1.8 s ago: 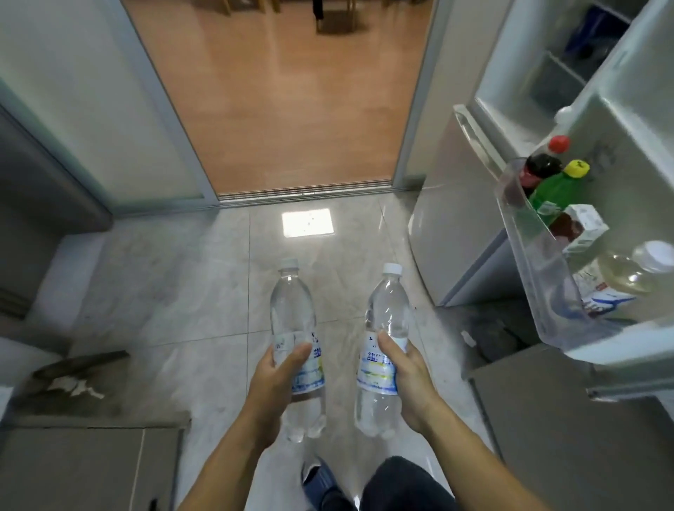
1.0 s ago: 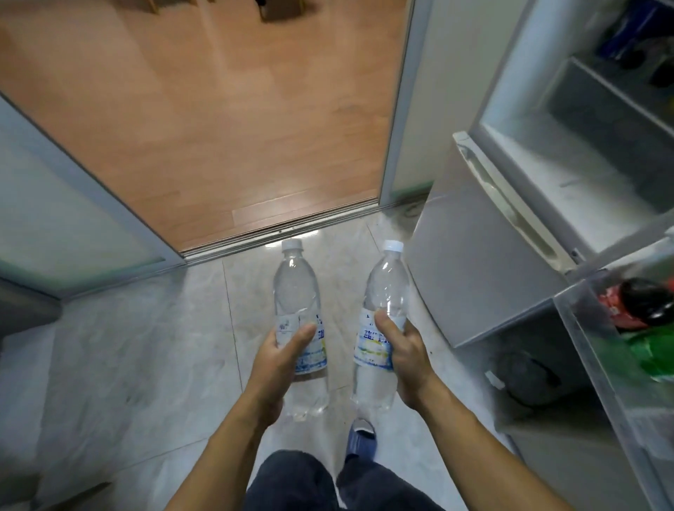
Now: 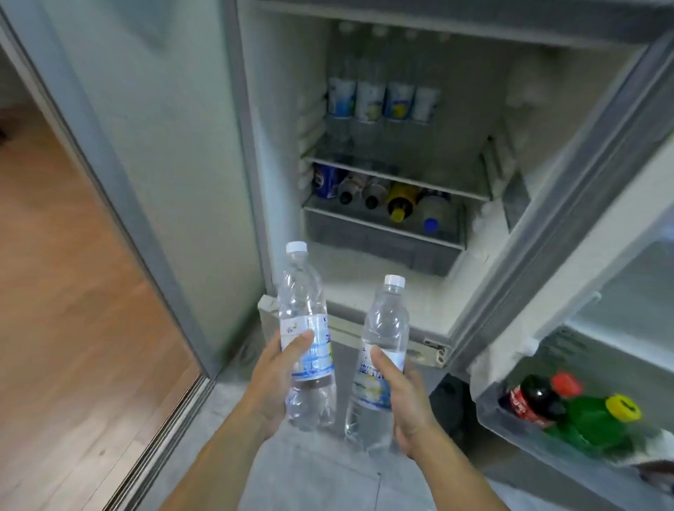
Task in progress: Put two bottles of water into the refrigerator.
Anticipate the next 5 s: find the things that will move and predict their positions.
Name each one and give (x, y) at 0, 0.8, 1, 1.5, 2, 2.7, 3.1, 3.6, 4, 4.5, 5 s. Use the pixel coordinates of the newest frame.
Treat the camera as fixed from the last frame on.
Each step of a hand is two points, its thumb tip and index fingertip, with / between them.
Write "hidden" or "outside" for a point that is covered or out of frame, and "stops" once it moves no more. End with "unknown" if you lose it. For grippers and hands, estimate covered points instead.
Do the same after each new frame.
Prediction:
clear water bottle with white cap: (305, 337) (374, 124) (385, 121) (399, 115) (400, 116) (398, 109) (399, 107) (411, 112) (474, 126) (477, 119) (477, 119)
clear water bottle with white cap: (379, 365) (437, 131) (447, 128) (462, 122) (457, 119) (451, 114) stops
left hand: (319, 336)/(317, 332) (388, 118)/(377, 116) (395, 116)/(385, 108) (409, 117)/(395, 103) (409, 131)/(391, 111) (404, 130)/(377, 100) (407, 122)/(386, 110) (414, 127)/(401, 115) (438, 151)/(455, 140) (415, 144)/(427, 130) (405, 147)/(415, 141)
right hand: (368, 354)/(364, 350) (422, 124)/(442, 117) (436, 111)/(458, 110) (448, 112)/(477, 108) (435, 124)/(466, 127) (437, 133)/(457, 125) (432, 132)/(457, 125) (414, 131)/(422, 128) (450, 138)/(474, 135) (458, 129)/(489, 119) (456, 131)/(483, 126)

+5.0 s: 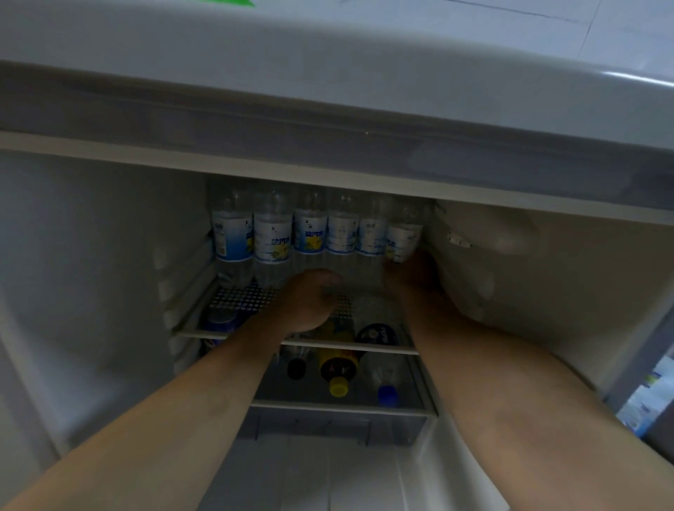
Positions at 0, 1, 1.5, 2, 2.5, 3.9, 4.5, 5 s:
left hand: (334, 293)/(344, 281) (309, 282)/(316, 269) (307, 287)/(314, 275) (324, 345)/(335, 337) outside outside outside outside
right hand: (385, 258)/(412, 249) (369, 273)/(389, 280) (376, 271)/(395, 279) (376, 347)/(375, 339) outside unknown

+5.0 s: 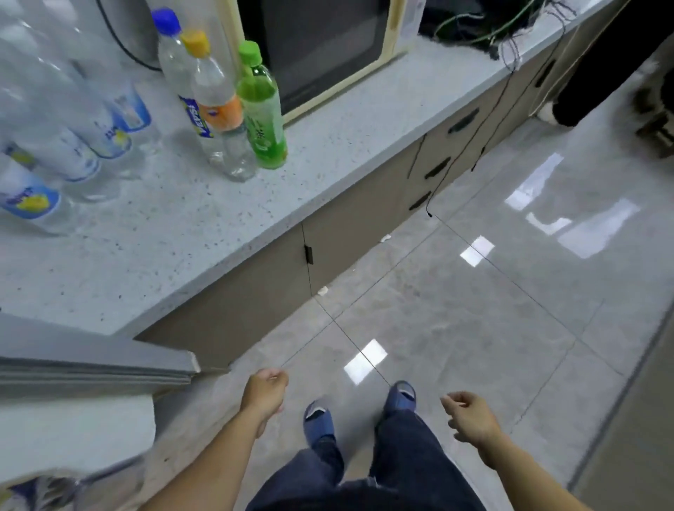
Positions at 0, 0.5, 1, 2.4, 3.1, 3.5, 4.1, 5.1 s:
clear water bottle with blue lemon label: (23, 188) (23, 188) (23, 188) (78, 224) (93, 241) (105, 247) (253, 350) outside
clear water bottle with white cap: (65, 153) (65, 153) (65, 153) (140, 170) (176, 183) (194, 187) (267, 258) outside
left hand: (281, 378)/(287, 381) (272, 361)/(276, 368) (186, 272)/(180, 267) (1, 145)/outside (125, 202)/(63, 218) (135, 218)/(89, 223) (243, 336)/(251, 330) outside
right hand: (443, 400)/(444, 409) (402, 292)/(405, 295) (244, 215)/(238, 211) (54, 98)/(76, 92) (159, 196)/(164, 157) (183, 204)/(181, 178) (269, 233)/(258, 267) outside

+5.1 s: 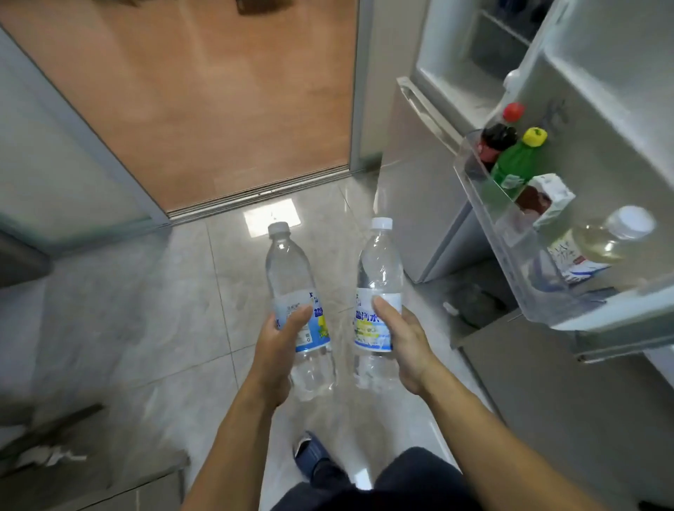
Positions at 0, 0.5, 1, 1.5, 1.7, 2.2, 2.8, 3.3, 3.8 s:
clear water bottle with blue lemon label: (298, 311) (293, 186) (357, 87) outside outside outside outside outside outside
clear water bottle with white cap: (378, 306) (350, 182) (400, 89) (453, 5) outside outside outside outside outside
left hand: (313, 310)/(315, 305) (304, 187)/(305, 192) (364, 94)/(364, 95) outside outside outside outside outside outside
right hand: (365, 303)/(358, 310) (346, 177)/(340, 188) (396, 92)/(389, 96) (448, 5)/(452, 20) outside outside outside outside outside

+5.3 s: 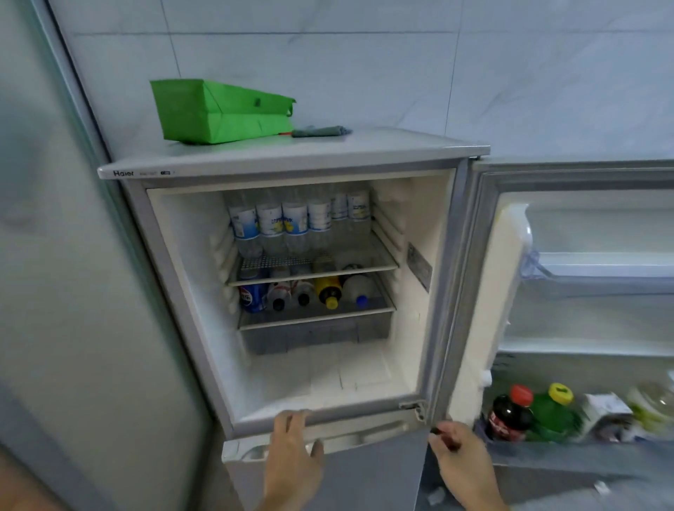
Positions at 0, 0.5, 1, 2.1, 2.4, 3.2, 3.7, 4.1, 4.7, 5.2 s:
clear water bottle with blue lemon label: hidden hidden hidden hidden hidden (576, 269) (576, 269) (576, 269) (577, 273) (609, 297)
clear water bottle with blue lemon label: hidden hidden hidden hidden hidden (568, 261) (568, 261) (568, 261) (574, 269) (618, 290)

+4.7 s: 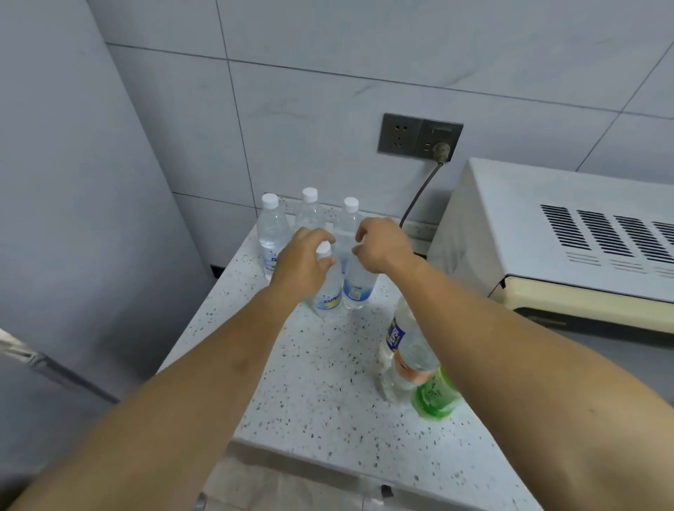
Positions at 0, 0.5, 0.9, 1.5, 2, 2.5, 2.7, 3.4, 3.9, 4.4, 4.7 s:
clear water bottle with blue lemon label: (327, 282) (299, 335) (294, 353) (294, 352) (274, 426) outside outside outside outside outside outside
clear water bottle with blue lemon label: (360, 274) (354, 331) (352, 360) (360, 358) (359, 406) outside outside outside outside outside outside
left hand: (333, 256)/(332, 239) (309, 300)/(300, 260) (310, 340)/(292, 316) (317, 373)/(290, 342) (302, 454)/(280, 423) outside outside unknown
right hand: (358, 245)/(359, 238) (360, 297)/(349, 290) (342, 330)/(358, 300) (327, 382)/(360, 349) (334, 441)/(365, 394) outside outside outside outside outside outside

